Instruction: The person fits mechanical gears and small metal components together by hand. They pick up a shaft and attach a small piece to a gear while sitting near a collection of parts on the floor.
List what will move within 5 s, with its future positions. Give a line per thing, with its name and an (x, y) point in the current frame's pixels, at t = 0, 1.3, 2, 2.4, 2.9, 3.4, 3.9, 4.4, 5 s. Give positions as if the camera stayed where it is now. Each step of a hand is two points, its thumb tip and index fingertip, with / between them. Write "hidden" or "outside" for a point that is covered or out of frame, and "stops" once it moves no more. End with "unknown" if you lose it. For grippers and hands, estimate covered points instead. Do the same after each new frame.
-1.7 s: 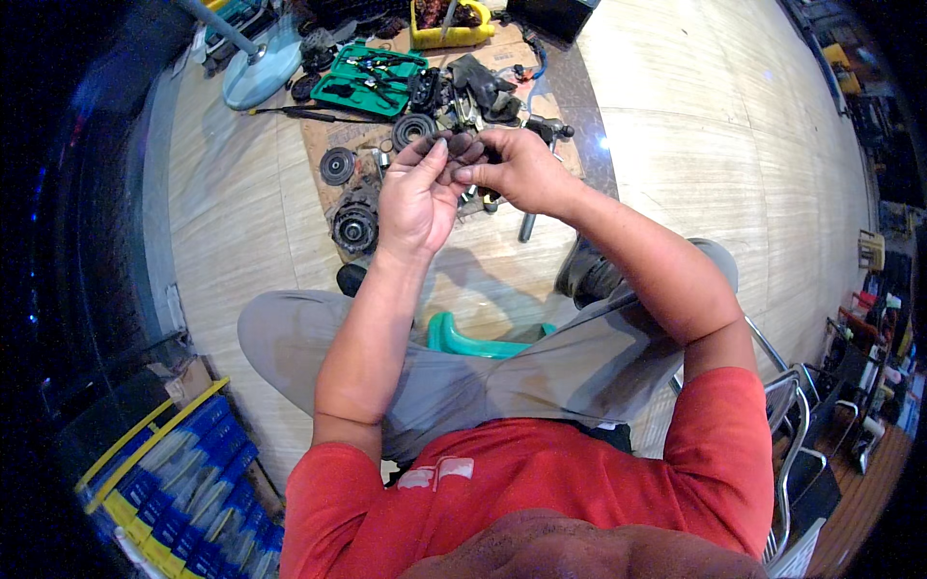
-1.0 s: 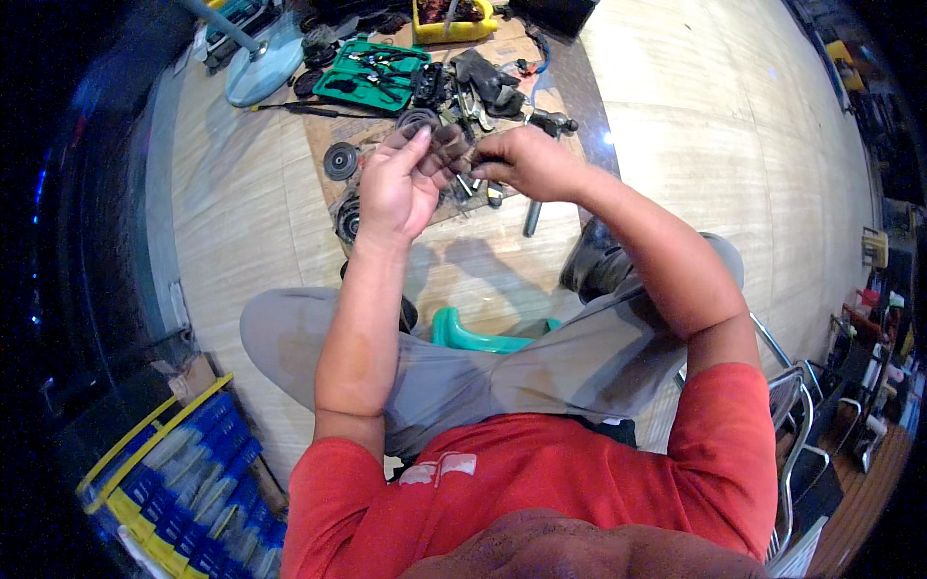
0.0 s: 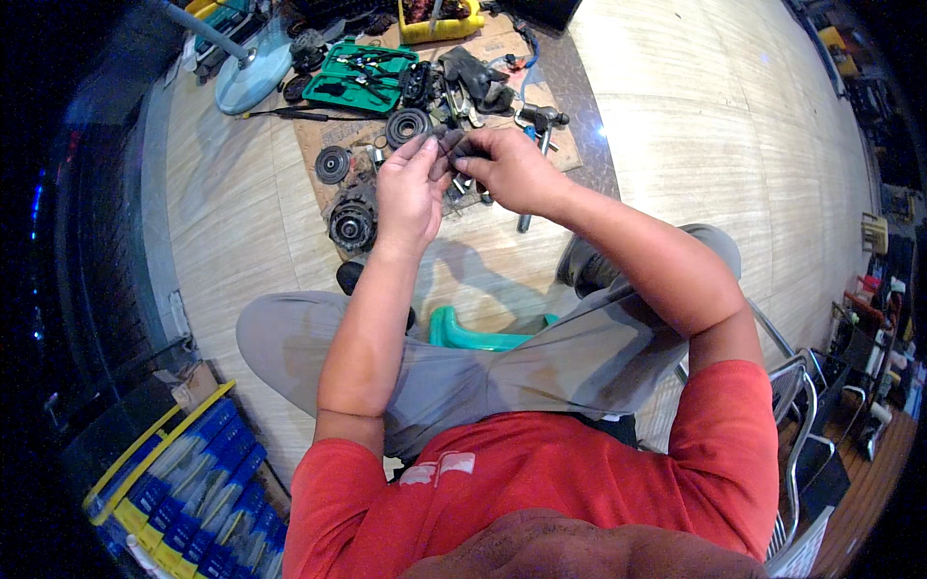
thin copper wire coil: (446, 149) (426, 156) (464, 153) (478, 159) (451, 153) (399, 150) (370, 147) (437, 154) (438, 154)
left hand: (432, 140)/(444, 132) (402, 138)/(412, 125) (451, 158)/(470, 148) (480, 176)/(488, 170) (433, 147)/(446, 135) (357, 131)/(372, 119) (332, 132)/(349, 120) (416, 141)/(429, 130) (419, 142)/(431, 132)
right hand: (461, 168)/(461, 160) (453, 183)/(452, 166) (484, 166)/(484, 154) (495, 152)/(499, 139) (466, 165)/(472, 157) (457, 172)/(457, 162) (491, 154)/(488, 146) (451, 177)/(447, 129) (459, 170)/(443, 139)

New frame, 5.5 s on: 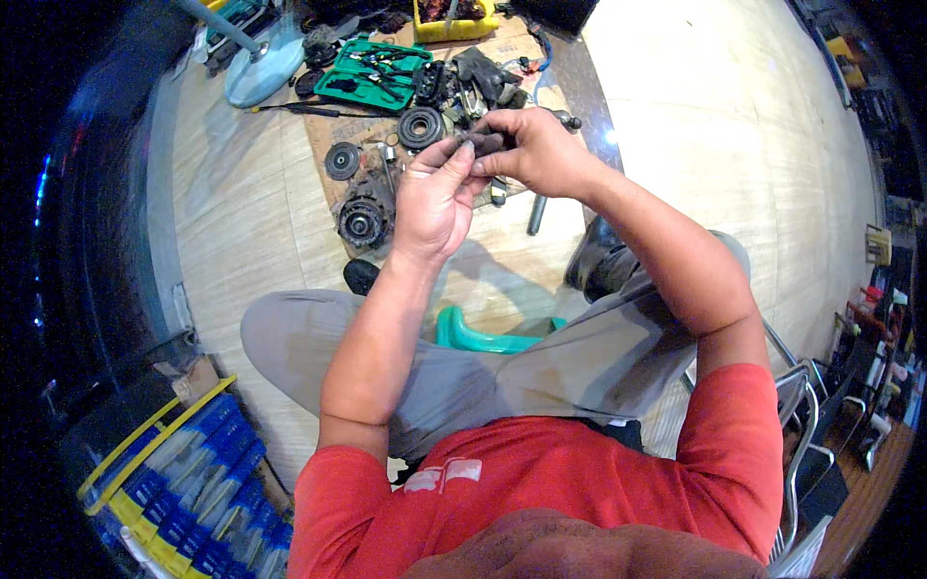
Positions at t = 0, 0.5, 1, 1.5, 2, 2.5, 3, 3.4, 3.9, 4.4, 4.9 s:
thin copper wire coil: (472, 152) (445, 150) (434, 151) (491, 157) (479, 154) (453, 153) (365, 134) (296, 147) (291, 153) (440, 157) (454, 153)
left hand: (464, 149)/(475, 135) (426, 131)/(440, 120) (401, 132)/(417, 119) (487, 168)/(495, 164) (475, 160)/(477, 158) (432, 141)/(444, 131) (323, 131)/(342, 118) (252, 145)/(255, 149) (265, 145)/(276, 139) (410, 137)/(429, 130) (433, 138)/(450, 129)
right hand: (477, 170)/(471, 146) (464, 172)/(458, 140) (467, 173)/(467, 166) (504, 152)/(513, 141) (484, 160)/(499, 154) (464, 170)/(464, 161) (464, 186)/(470, 178) (526, 142)/(537, 139) (545, 155)/(555, 143) (469, 194)/(469, 153) (466, 169)/(460, 160)

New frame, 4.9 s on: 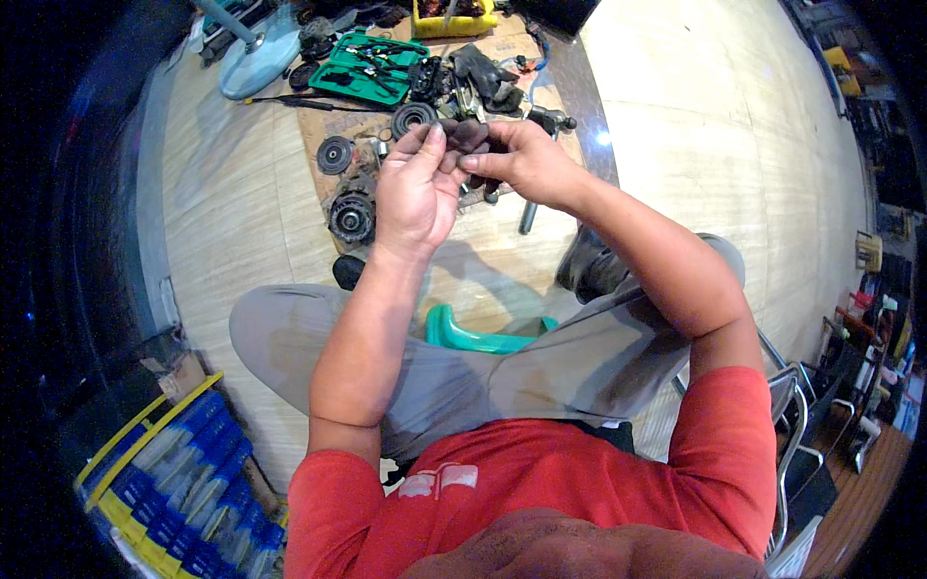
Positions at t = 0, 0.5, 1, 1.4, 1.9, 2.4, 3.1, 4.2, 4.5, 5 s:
thin copper wire coil: (452, 148) (462, 145) (424, 142) (434, 145) (492, 156) (467, 141) (447, 143) (461, 147) (436, 144) (434, 147)
left hand: (432, 131)/(449, 122) (447, 135)/(466, 129) (392, 123)/(411, 115) (403, 124)/(420, 115) (490, 166)/(496, 169) (456, 137)/(461, 134) (427, 128)/(440, 117) (445, 132)/(460, 121) (408, 124)/(425, 111) (403, 126)/(422, 116)
right hand: (463, 165)/(457, 155) (464, 161)/(469, 146) (466, 164)/(472, 156) (468, 173)/(468, 163) (502, 155)/(503, 143) (478, 154)/(490, 150) (465, 167)/(471, 145) (474, 168)/(468, 141) (471, 168)/(466, 142) (468, 170)/(468, 166)

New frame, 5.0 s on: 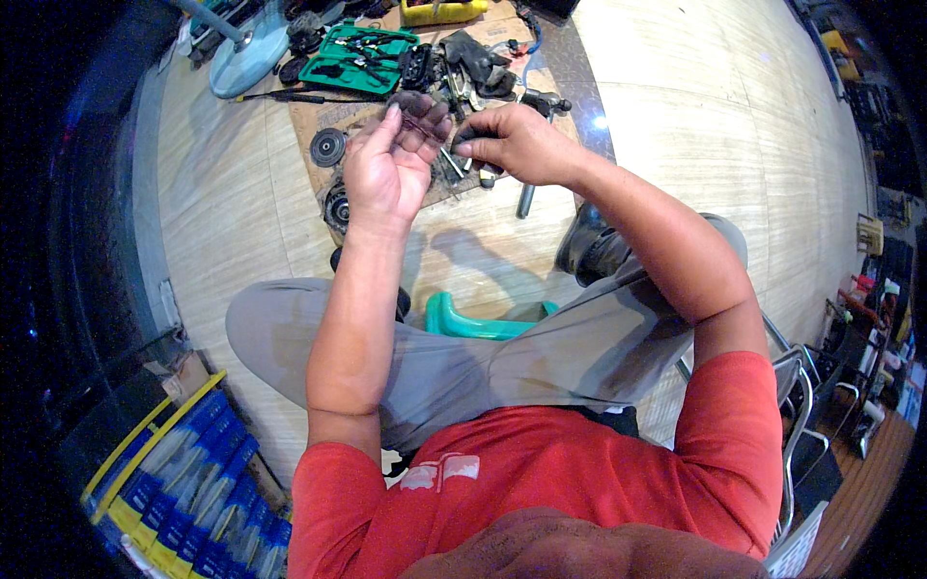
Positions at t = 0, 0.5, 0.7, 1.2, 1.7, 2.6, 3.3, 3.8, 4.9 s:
thin copper wire coil: (424, 132) (492, 147) (478, 134) (441, 129) (425, 131) (462, 124) (470, 134) (435, 137) (475, 130)
left hand: (392, 112)/(410, 100) (488, 160)/(499, 161) (477, 146)/(486, 147) (423, 115)/(439, 105) (398, 114)/(408, 101) (431, 119)/(452, 109) (467, 140)/(467, 134) (416, 116)/(424, 102) (469, 136)/(475, 130)
right hand: (460, 153)/(460, 149) (499, 137)/(502, 122) (486, 127)/(499, 115) (459, 149)/(455, 143) (457, 157)/(460, 148) (504, 133)/(496, 127) (485, 129)/(492, 126) (460, 163)/(461, 152) (482, 125)/(482, 124)

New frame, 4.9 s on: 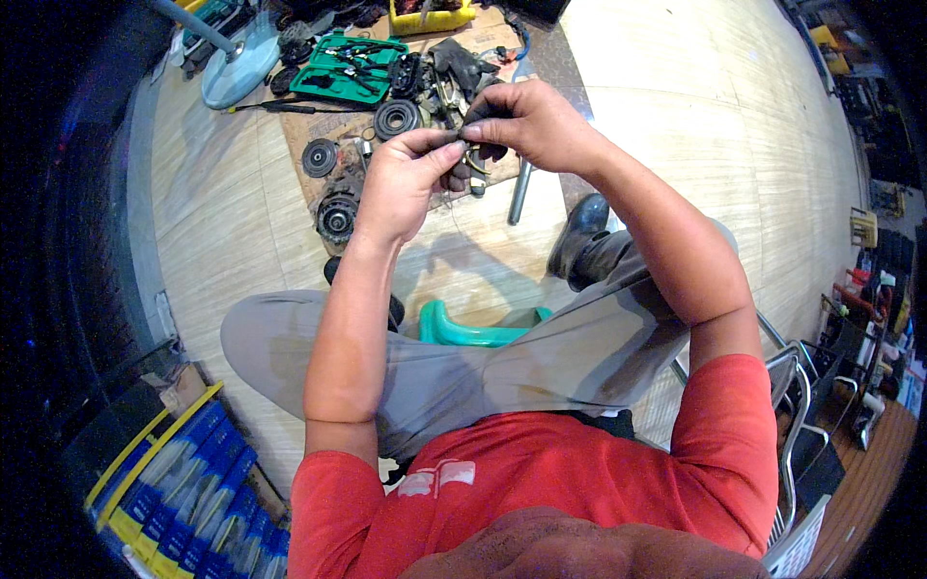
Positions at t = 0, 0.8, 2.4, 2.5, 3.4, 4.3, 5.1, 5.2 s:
thin copper wire coil: (462, 139) (468, 139) (455, 129) (455, 126) (470, 131) (456, 125) (422, 132) (406, 143)
left hand: (456, 145)/(463, 139) (468, 153)/(462, 151) (454, 142)/(452, 126) (452, 137)/(449, 120) (473, 150)/(475, 148) (462, 142)/(460, 141) (404, 111)/(431, 111) (372, 114)/(396, 111)
right hand: (469, 134)/(469, 132) (465, 121)/(471, 125) (454, 122)/(465, 124) (457, 119)/(466, 121) (464, 103)/(471, 113) (452, 91)/(466, 100) (441, 118)/(452, 99) (424, 170)/(420, 159)

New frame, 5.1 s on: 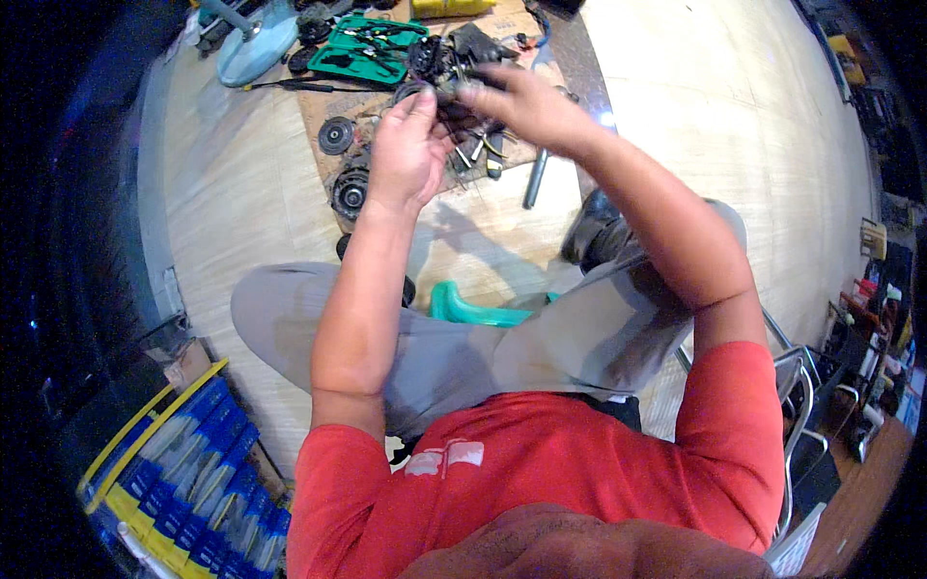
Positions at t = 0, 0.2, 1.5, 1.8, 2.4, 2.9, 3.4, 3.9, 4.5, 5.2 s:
thin copper wire coil: (442, 110) (425, 120) (461, 124) (465, 122) (483, 129) (481, 128) (485, 125) (484, 125) (481, 138) (475, 128)
left hand: (425, 89)/(451, 90) (392, 91)/(416, 89) (454, 127)/(442, 133) (465, 140)/(450, 140) (477, 154)/(462, 155) (480, 153)/(458, 153) (481, 153)/(461, 151) (473, 150)/(461, 153) (480, 156)/(477, 147) (475, 144)/(480, 141)
right hand: (461, 97)/(471, 80) (443, 147)/(439, 136) (488, 138)/(491, 125) (500, 127)/(500, 117) (502, 114)/(506, 98) (505, 119)/(508, 106) (507, 117)/(516, 108) (507, 117)/(515, 105) (495, 144)/(500, 129) (491, 120)/(486, 107)

